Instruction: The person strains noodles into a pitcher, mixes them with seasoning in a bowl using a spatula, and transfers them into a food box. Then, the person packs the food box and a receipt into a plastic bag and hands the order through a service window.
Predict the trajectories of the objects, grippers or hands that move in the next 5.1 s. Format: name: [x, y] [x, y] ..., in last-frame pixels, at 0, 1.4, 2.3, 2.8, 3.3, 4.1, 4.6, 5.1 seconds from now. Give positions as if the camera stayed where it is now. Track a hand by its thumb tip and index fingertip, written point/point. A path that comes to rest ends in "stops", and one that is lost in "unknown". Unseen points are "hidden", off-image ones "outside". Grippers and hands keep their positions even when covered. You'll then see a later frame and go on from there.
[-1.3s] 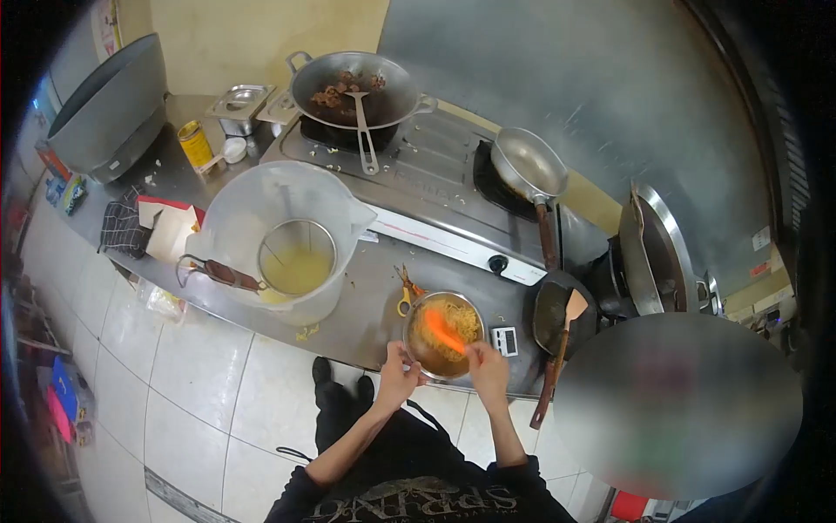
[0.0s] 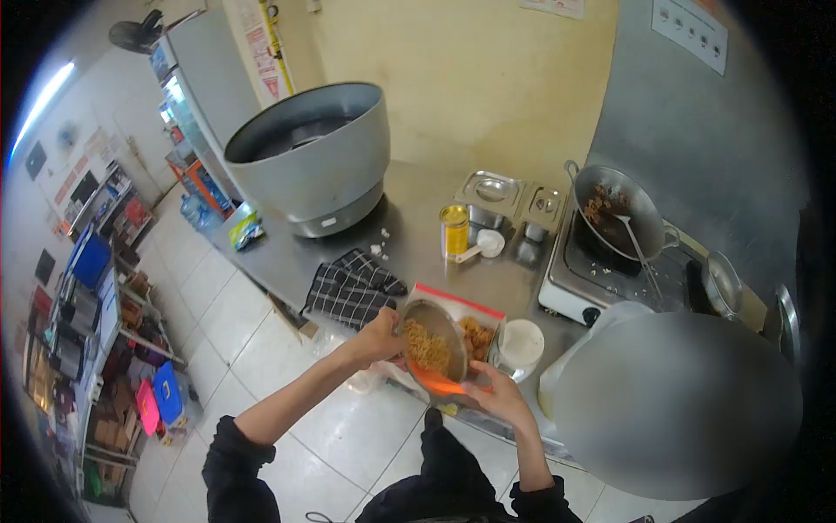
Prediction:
steel mixing bowl: [432, 346] [410, 275] [404, 285] [408, 286] [416, 294] [384, 270] [381, 237] [398, 235]
orange plastic spatula: [440, 382] [416, 303] [417, 310] [429, 314] [437, 320] [418, 293] [395, 245] [406, 236]
red cardboard food box: [470, 332] [470, 332] [470, 332] [470, 332] [470, 332] [470, 332] [441, 323] [464, 338]
left hand: [411, 345]/[399, 324] [406, 267]/[419, 257] [389, 277]/[402, 251] [393, 278]/[402, 258] [399, 282]/[410, 261] [352, 263]/[363, 237] [353, 250]/[346, 236] [367, 256]/[351, 236]
right hand: [465, 385]/[473, 377] [440, 328]/[440, 329] [434, 332]/[432, 331] [448, 339]/[443, 336] [453, 347]/[447, 341] [450, 327]/[447, 316] [451, 356]/[458, 352] [483, 353]/[492, 355]

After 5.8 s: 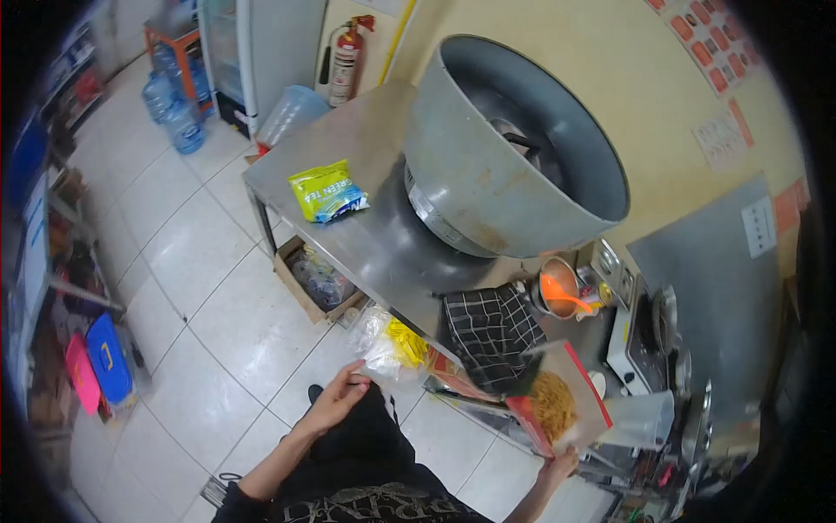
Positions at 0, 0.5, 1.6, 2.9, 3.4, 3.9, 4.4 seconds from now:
red cardboard food box: [559, 400] [210, 220] [100, 74] hidden hidden hidden hidden
left hand: [365, 389]/[365, 364] [166, 215]/[185, 215] [91, 84]/[95, 87] unknown
right hand: [574, 443]/[569, 437] [265, 205]/[269, 205] [100, 69]/[103, 76] unknown

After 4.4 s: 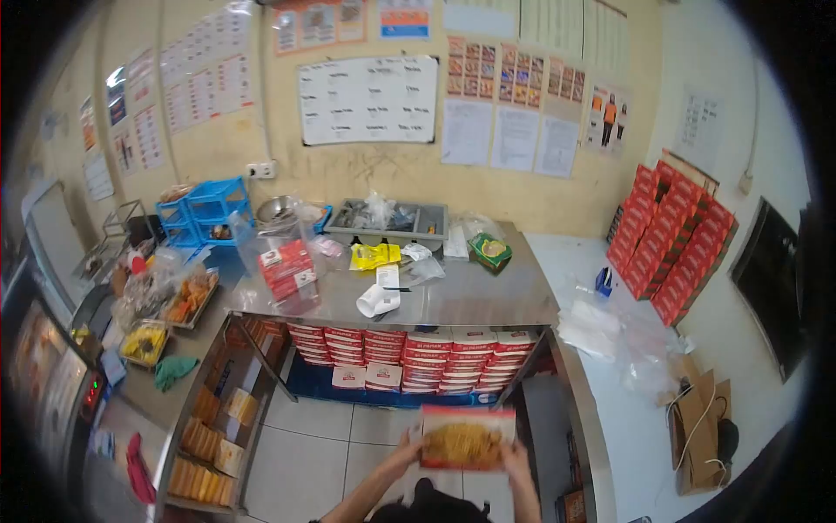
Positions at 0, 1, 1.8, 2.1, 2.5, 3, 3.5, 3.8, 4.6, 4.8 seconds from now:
red cardboard food box: [466, 439] [456, 324] [458, 314] [473, 313] [467, 304] [473, 318] [462, 303] [424, 224] [281, 270] [281, 247]
left hand: [428, 442]/[411, 429] [481, 278]/[489, 262] [468, 281]/[459, 255] [454, 301]/[427, 293] [438, 286]/[426, 280] [449, 295]/[452, 278] [266, 214]/[241, 204] [242, 221]/[235, 210] [262, 235]/[260, 215] [244, 220]/[237, 205]
right hand: [501, 442]/[500, 439] [490, 288]/[488, 290] [472, 264]/[476, 255] [427, 286]/[426, 276] [441, 273]/[438, 270] [483, 290]/[473, 279] [436, 278]/[433, 254] [354, 223]/[360, 208] [294, 233]/[287, 227] [303, 189]/[301, 189]

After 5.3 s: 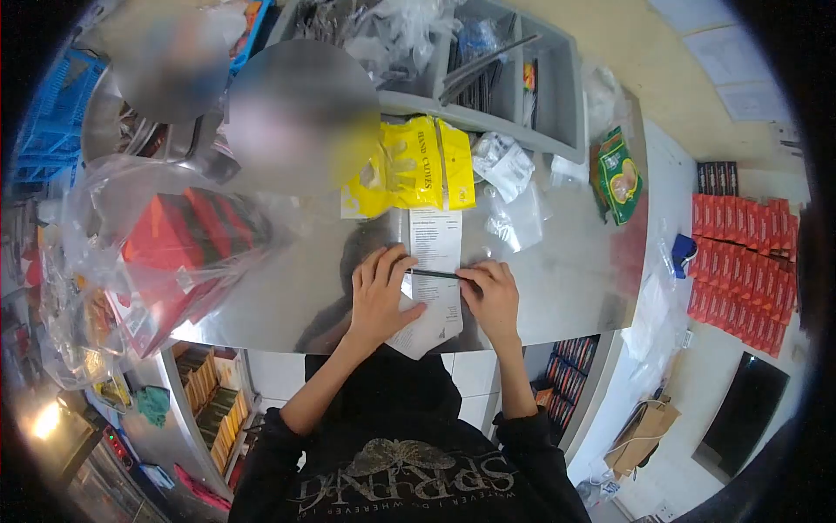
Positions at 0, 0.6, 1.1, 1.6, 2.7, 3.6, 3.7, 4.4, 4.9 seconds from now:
clear plastic bag with red boxes: [176, 259] [176, 259] [176, 259] [176, 259] [176, 259] [176, 259] [176, 259] [171, 267] [163, 249]
thin black straw: [435, 273] [440, 299] [442, 298] [443, 296] [449, 256] stops
clear plastic glove: [411, 26] [411, 26] [411, 26] [411, 26] outside outside outside [135, 210] hidden
clear plastic glove: hidden [315, 180] [315, 180] [315, 180] [315, 180] [315, 171] [367, 95] [162, 277] hidden
left hand: [418, 303]/[414, 266] [420, 321]/[420, 259] [420, 319]/[408, 251] [420, 320]/[408, 251] [402, 193]/[390, 150] [313, 122]/[314, 74] [374, 8]/outside [68, 403]/[36, 388] [48, 383]/[22, 343]
right hand: [466, 283]/[464, 273] [471, 292]/[473, 284] [473, 299]/[474, 290] [474, 298]/[475, 290] outside outside outside [85, 444]/[34, 376] [108, 376]/[103, 373]

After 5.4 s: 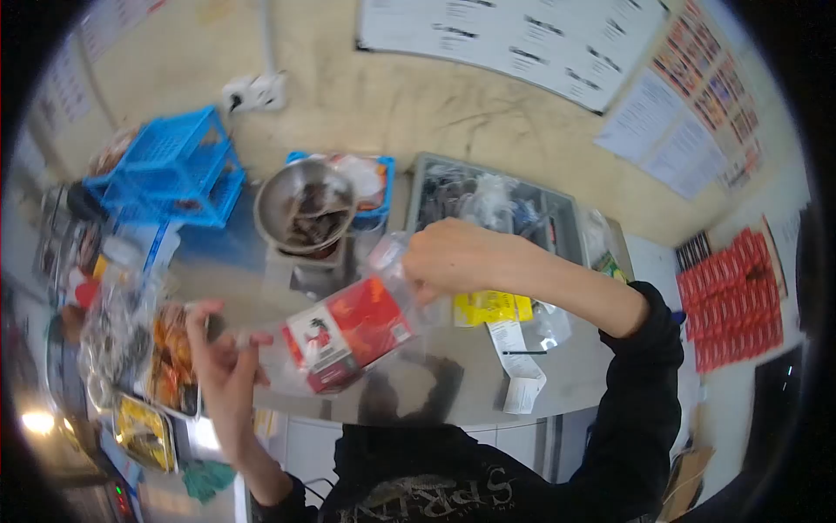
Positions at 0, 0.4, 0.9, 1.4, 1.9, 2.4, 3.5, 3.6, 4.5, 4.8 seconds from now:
red cardboard food box: [347, 331] [351, 340] [352, 336] [352, 336] [352, 336] [352, 336] [352, 336] [352, 336] [329, 347] [311, 344]
clear plastic bag with red boxes: [342, 335] [355, 340] [350, 342] [350, 342] [352, 347] [330, 361] [305, 361] [305, 361] [287, 357] [271, 353]
white paper receipt: [517, 363] [517, 363] [509, 349] [591, 251] [453, 250] [418, 356] [354, 334] [360, 335] [360, 337] [353, 330]
yellow glove packet: [494, 307] [491, 297] [464, 295] [459, 277] [473, 290] stops
left hand: [263, 350]/[237, 306] [274, 364]/[252, 334] [548, 390]/[564, 373] [549, 307]/[522, 291] [294, 371]/[249, 329] [338, 444]/[333, 397] [337, 377]/[340, 361] [343, 370]/[342, 354] [244, 380]/[227, 375] [323, 387]/[300, 338]
right hand: [442, 319]/[426, 298] [509, 343]/[522, 331] [502, 329]/[509, 318] [583, 300]/[582, 274] [495, 293]/[489, 261] [394, 423]/[383, 398] [354, 335]/[361, 315] [362, 339]/[366, 319] [394, 332]/[395, 313] [333, 365]/[351, 348]

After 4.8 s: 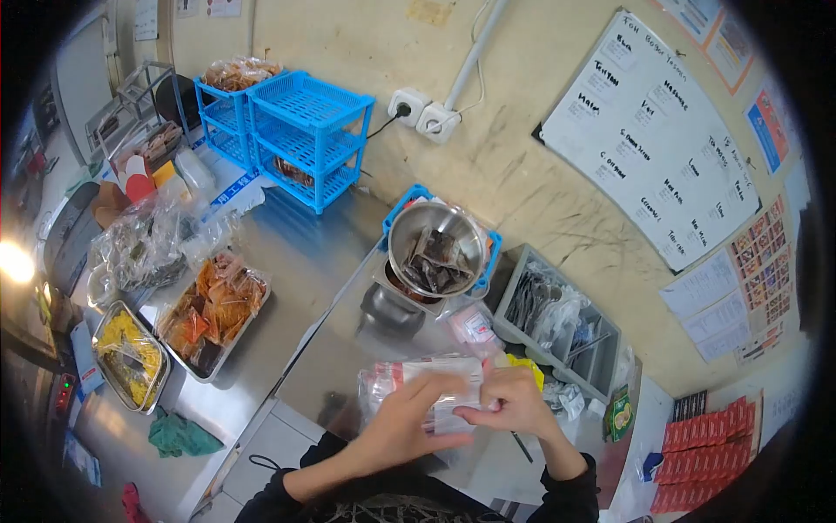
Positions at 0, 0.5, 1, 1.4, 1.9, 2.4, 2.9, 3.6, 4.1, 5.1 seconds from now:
red cardboard food box: [418, 386] [461, 385] [453, 406] [444, 397] [446, 397] [450, 401] [477, 392] [511, 453] [500, 436] [497, 435]
clear plastic bag with red boxes: [418, 392] [456, 374] [458, 394] [456, 393] [451, 392] [448, 397] [478, 397] [547, 467] [537, 437] [532, 435]
white paper receipt: [455, 386] [462, 371] [466, 387] [437, 376] [457, 383] [455, 385] [505, 380] [554, 439] [538, 441] [532, 439]
left hand: [465, 437]/[465, 392] [481, 427]/[497, 397] [494, 446]/[503, 427] [488, 429]/[519, 382] [490, 422]/[505, 408] [487, 426]/[496, 413] [507, 433]/[517, 390] [552, 481]/[547, 461] [531, 444]/[531, 440] [525, 443]/[521, 439]
right hand: [463, 418]/[489, 410] [433, 399]/[448, 398] [478, 395]/[483, 391] [482, 396]/[481, 404] [512, 391]/[505, 393] [502, 424]/[510, 414] [505, 394]/[508, 415] [549, 458]/[546, 457] [598, 401]/[594, 393] [618, 369]/[618, 367]

